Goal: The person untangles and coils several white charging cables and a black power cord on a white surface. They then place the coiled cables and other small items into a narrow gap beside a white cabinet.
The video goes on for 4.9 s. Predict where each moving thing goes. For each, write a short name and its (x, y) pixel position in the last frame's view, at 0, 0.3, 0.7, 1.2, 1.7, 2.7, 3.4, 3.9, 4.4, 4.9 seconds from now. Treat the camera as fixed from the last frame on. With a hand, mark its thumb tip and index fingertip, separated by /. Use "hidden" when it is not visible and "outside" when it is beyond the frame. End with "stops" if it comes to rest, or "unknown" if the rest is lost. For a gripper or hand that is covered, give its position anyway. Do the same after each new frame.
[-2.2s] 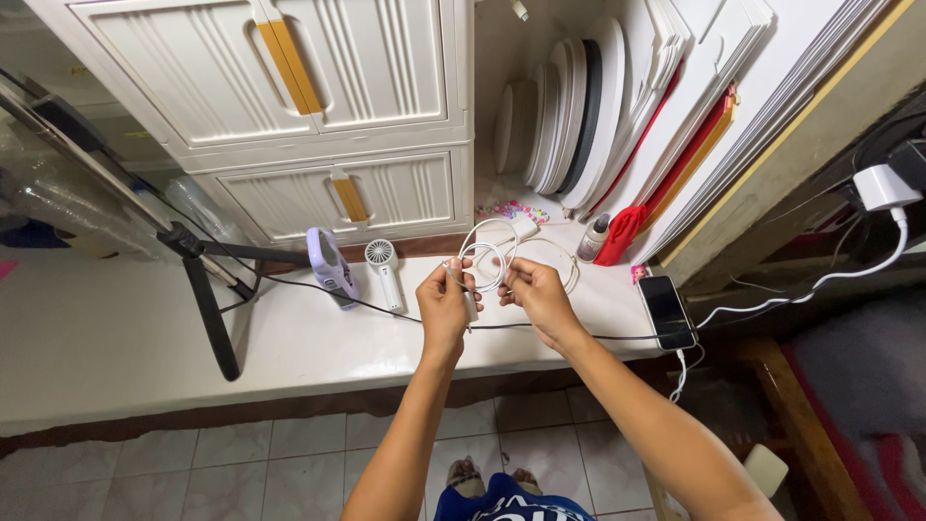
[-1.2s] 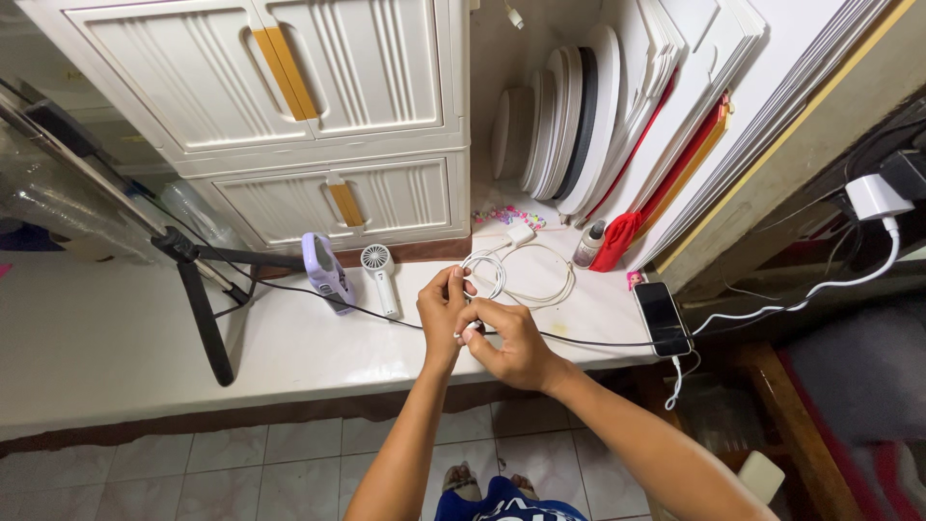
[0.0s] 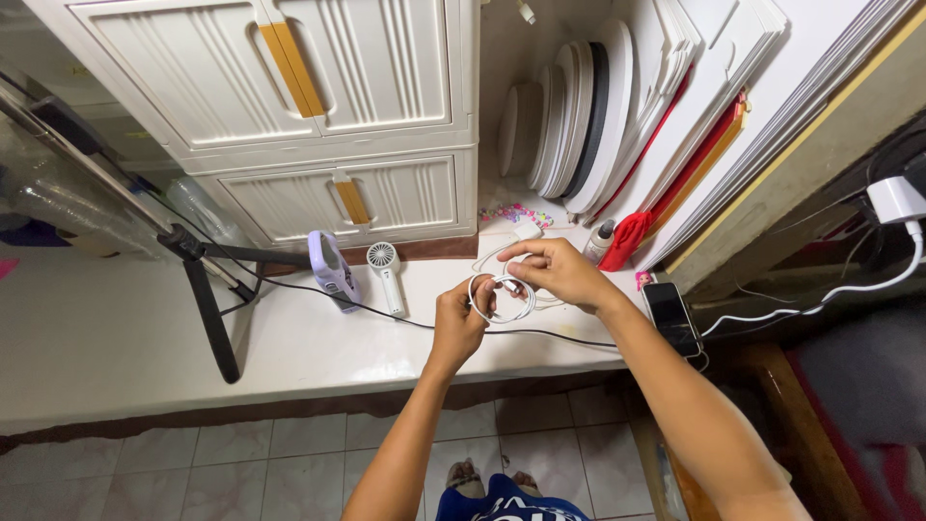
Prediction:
white charger with white cable: (496, 300) (487, 291) (486, 288) (492, 285) (486, 287) (484, 278) (437, 251) (433, 242) (432, 233) (435, 226)
left hand: (492, 281)/(501, 289) (480, 273)/(491, 281) (481, 271)/(494, 280) (481, 271)/(496, 280) (465, 277)/(491, 274) (463, 273)/(478, 275) (433, 273)/(424, 264) (438, 274)/(423, 261) (433, 273)/(432, 249) (441, 274)/(436, 250)
right hand: (512, 270)/(500, 265) (509, 295)/(494, 269) (502, 275)/(502, 269) (514, 267)/(513, 257) (526, 257)/(525, 247) (496, 284)/(493, 272) (462, 261)/(463, 245) (457, 257)/(456, 246) (456, 258)/(453, 243) (503, 243)/(506, 220)

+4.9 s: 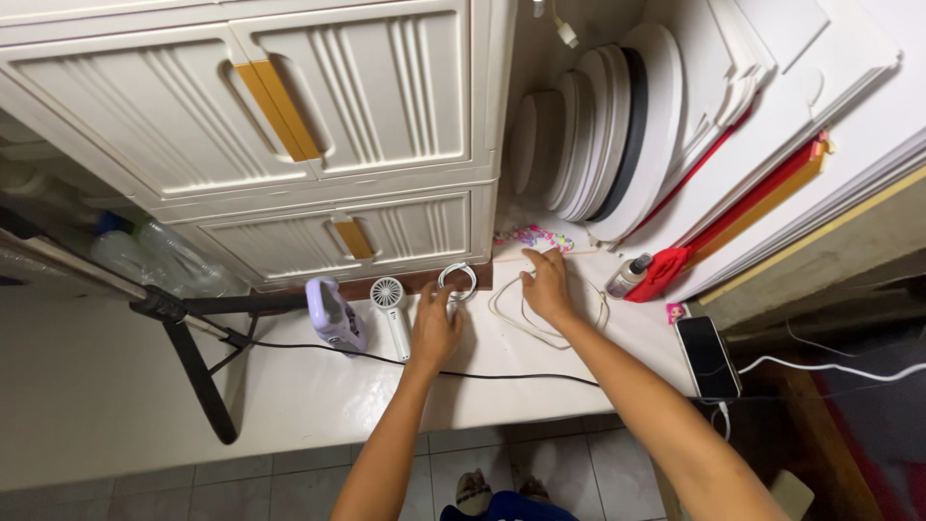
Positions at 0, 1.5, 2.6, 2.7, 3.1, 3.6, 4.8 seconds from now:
white charger with white cable: (456, 285) (459, 312) (556, 479) stops
white charger with cream cable: (547, 301) (562, 312) (579, 398) (575, 417) (555, 442) (578, 460) (596, 460)
left hand: (455, 315)/(449, 288) (453, 307)/(436, 279) (532, 348)/(543, 354) (527, 346)/(539, 357) (489, 328)/(506, 345) (510, 325)/(519, 337) (492, 333)/(512, 346)
right hand: (522, 275)/(525, 249) (515, 289)/(516, 270) (547, 338)/(551, 330) (550, 328)/(557, 320) (549, 362)/(531, 322) (573, 381)/(534, 374) (583, 328)/(583, 323)

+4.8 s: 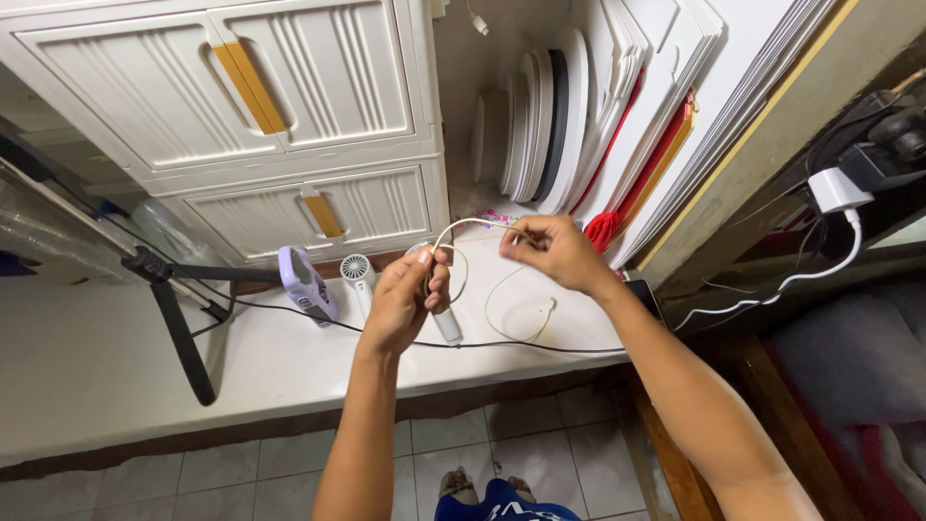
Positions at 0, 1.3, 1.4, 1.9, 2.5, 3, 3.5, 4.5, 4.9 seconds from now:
white charger with cream cable: (466, 282) (468, 286) (465, 286) (445, 281) (459, 314) (466, 303) (454, 285) (475, 291) (459, 288)
left hand: (424, 252)/(442, 264) (439, 250)/(456, 258) (434, 246)/(450, 252) (429, 245)/(442, 252) (472, 277)/(480, 301) (445, 261)/(450, 276) (406, 245)/(416, 259) (432, 268)/(439, 279) (424, 261)/(433, 274)
right hand: (502, 251)/(504, 250) (508, 233)/(503, 225) (506, 248)/(497, 236) (489, 305)/(468, 290) (486, 282)/(493, 276) (497, 263)/(481, 250) (497, 297)/(500, 300) (511, 291)/(506, 287) (501, 282)/(545, 231)

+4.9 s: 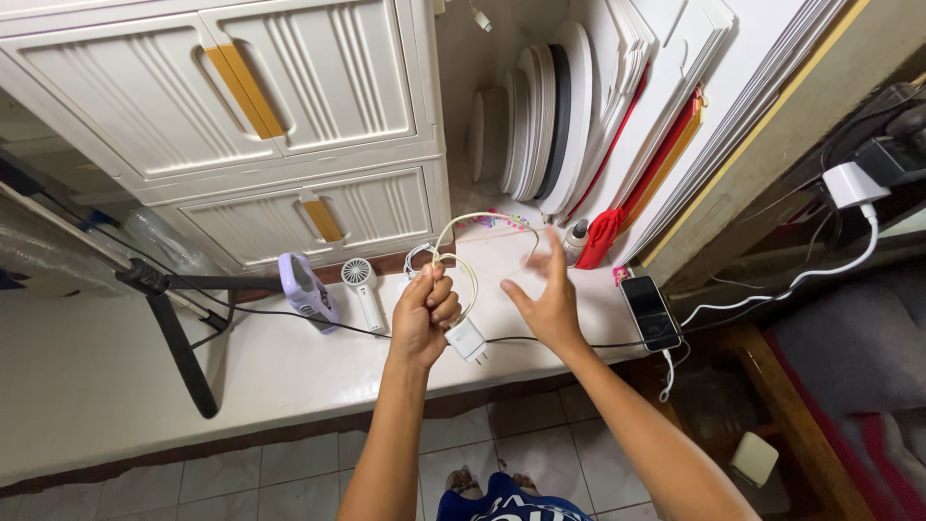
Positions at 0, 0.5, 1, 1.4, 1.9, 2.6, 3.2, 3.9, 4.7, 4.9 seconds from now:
white charger with cream cable: (463, 292) (475, 307) (477, 310) (475, 304) (442, 293) (462, 295) (499, 329) (496, 320) (476, 318) (473, 318)
left hand: (426, 266)/(436, 279) (449, 271)/(457, 285) (442, 269)/(454, 284) (435, 268)/(447, 282) (390, 261)/(407, 269) (444, 265)/(460, 277) (492, 293)/(499, 321) (475, 276)/(486, 308) (452, 284)/(468, 279) (457, 275)/(463, 281)
right hand: (505, 284)/(550, 231) (497, 263)/(483, 244) (487, 277)/(472, 282) (484, 284)/(470, 275) (495, 334)/(477, 286) (477, 318)/(473, 301) (521, 281)/(522, 275) (510, 275)/(500, 280) (484, 327)/(476, 312) (484, 311)/(474, 305)

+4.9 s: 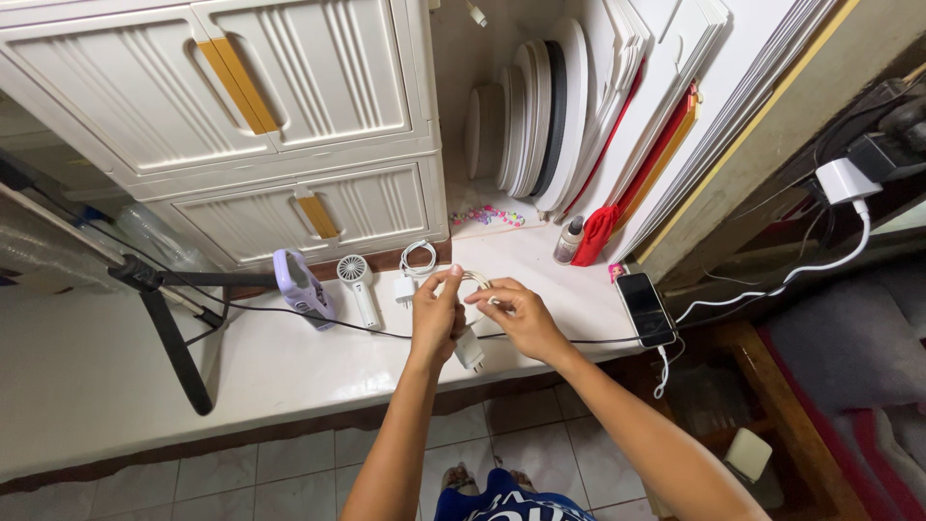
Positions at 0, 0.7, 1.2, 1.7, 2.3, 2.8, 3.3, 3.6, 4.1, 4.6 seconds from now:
white charger with white cable: (412, 271) (412, 271) (412, 271) (412, 271) (412, 271) (412, 271) (412, 271) (412, 271) (412, 271) (408, 252)
white charger with cream cable: (470, 313) (455, 310) (479, 321) (482, 319) (488, 310) (458, 300) (444, 290) (452, 290) (443, 278) (441, 255)
left hand: (455, 270)/(461, 276) (431, 270)/(439, 290) (455, 285)/(448, 303) (460, 282)/(468, 292) (467, 283)/(473, 295) (425, 276)/(431, 286) (404, 271)/(415, 287) (420, 272)/(431, 273) (406, 262)/(414, 263) (419, 278)/(409, 253)
right hand: (482, 306)/(471, 300) (520, 316)/(494, 298) (510, 292)/(510, 283) (505, 294)/(489, 297) (480, 317)/(492, 285) (477, 318)/(482, 320) (482, 293)/(464, 288) (473, 291)/(464, 290) (459, 284)/(453, 281) (448, 262)/(452, 256)

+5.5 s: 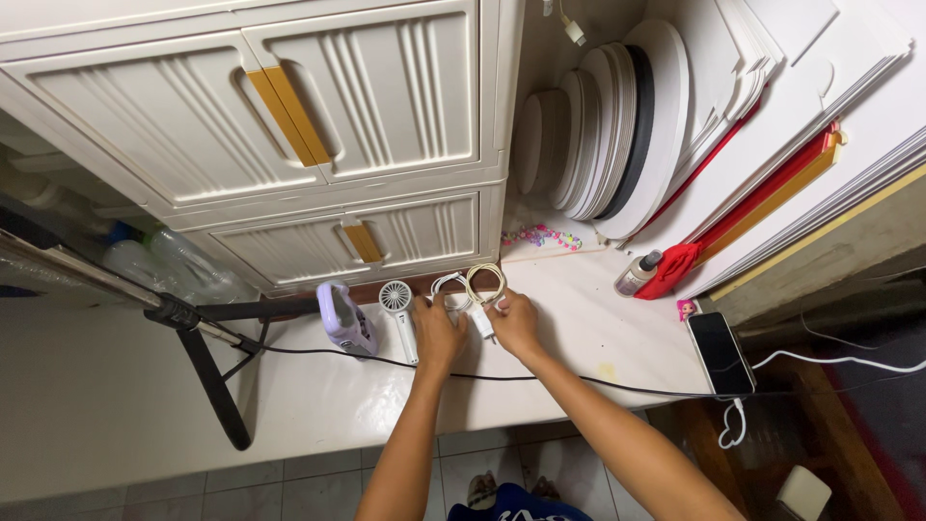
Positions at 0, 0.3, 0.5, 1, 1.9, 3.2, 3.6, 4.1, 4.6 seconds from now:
white charger with white cable: (450, 292) (453, 293) (454, 294) (459, 300) (489, 338) stops
black power cord: (492, 378) (492, 378) (492, 378) (492, 378) (544, 340) (559, 308) (558, 287) (593, 310) (576, 270)
left hand: (464, 316)/(441, 289) (463, 327)/(440, 287) (466, 328)/(439, 288) (489, 330)/(468, 290) (522, 366)/(515, 364) (414, 296)/(412, 300) (410, 290)/(405, 295) (472, 281)/(458, 280) (502, 258)/(505, 247)
right hand: (486, 308)/(498, 293) (482, 334)/(497, 291) (485, 333)/(497, 288) (514, 357)/(518, 336) (607, 370)/(608, 365) (895, 375)/(918, 378) (901, 386)/(891, 349) outside (678, 357)/(683, 322)

